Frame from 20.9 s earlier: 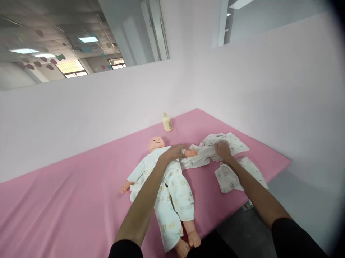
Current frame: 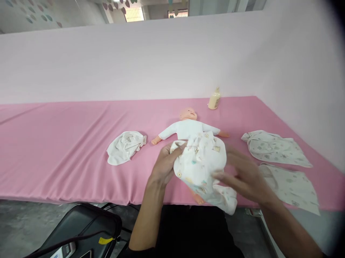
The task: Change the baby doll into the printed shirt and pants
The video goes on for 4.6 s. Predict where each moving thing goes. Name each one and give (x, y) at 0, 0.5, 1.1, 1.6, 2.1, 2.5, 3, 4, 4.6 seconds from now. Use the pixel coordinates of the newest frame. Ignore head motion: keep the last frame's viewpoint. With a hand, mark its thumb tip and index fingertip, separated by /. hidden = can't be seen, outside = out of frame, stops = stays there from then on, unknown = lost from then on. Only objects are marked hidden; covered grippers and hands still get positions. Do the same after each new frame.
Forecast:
baby pants with yellow print: (202, 166) (193, 144) (207, 111) (197, 144) (211, 173) (194, 193) (164, 194) (127, 180) (127, 175)
baby shirt with green print: (276, 149) (276, 149) (276, 149) (276, 149) (276, 149) (276, 149) (276, 149) (276, 149) (266, 145)
left hand: (186, 144)/(190, 143) (178, 98)/(178, 105) (172, 53)/(165, 80) (186, 136)/(169, 87) (196, 177)/(199, 175) (181, 171)/(184, 170) (167, 191)/(169, 171) (122, 158)/(113, 153) (142, 168)/(135, 160)
right hand: (215, 167)/(213, 161) (228, 139)/(218, 132) (244, 67)/(262, 94) (208, 122)/(208, 126) (218, 116)/(220, 104) (203, 166)/(190, 159) (166, 175)/(167, 168) (223, 147)/(222, 143) (273, 150)/(272, 146)

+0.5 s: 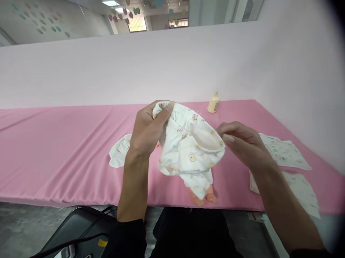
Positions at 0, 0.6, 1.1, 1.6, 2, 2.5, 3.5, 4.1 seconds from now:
baby pants with yellow print: (189, 145) (200, 116) (191, 145) (206, 172) (191, 191) (164, 193) (128, 182) (129, 177)
baby shirt with green print: (284, 153) (284, 153) (284, 153) (284, 153) (284, 153) (284, 153) (284, 153) (264, 146)
left hand: (176, 104)/(176, 110) (169, 68)/(164, 89) (181, 138)/(166, 96) (194, 177)/(197, 176) (180, 172)/(183, 171) (166, 191)/(169, 172) (123, 161)/(115, 156) (143, 170)/(136, 163)
right hand: (222, 140)/(214, 135) (233, 77)/(250, 100) (204, 125)/(203, 129) (214, 119)/(216, 108) (200, 166)/(189, 160) (165, 176)/(167, 170) (221, 149)/(221, 146) (272, 152)/(271, 148)

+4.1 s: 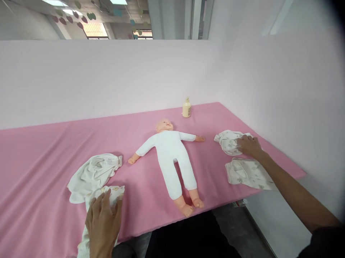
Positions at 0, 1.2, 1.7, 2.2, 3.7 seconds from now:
baby shirt with green print: (233, 142) (192, 131) (185, 136) hidden (178, 231)
left hand: (119, 198)/(109, 190) (149, 126)/(151, 123) (144, 142)/(127, 128) (177, 163)/(154, 145) (97, 186)/(106, 173)
right hand: (239, 145)/(238, 141) (256, 54)/(248, 38) (235, 4)/outside unknown

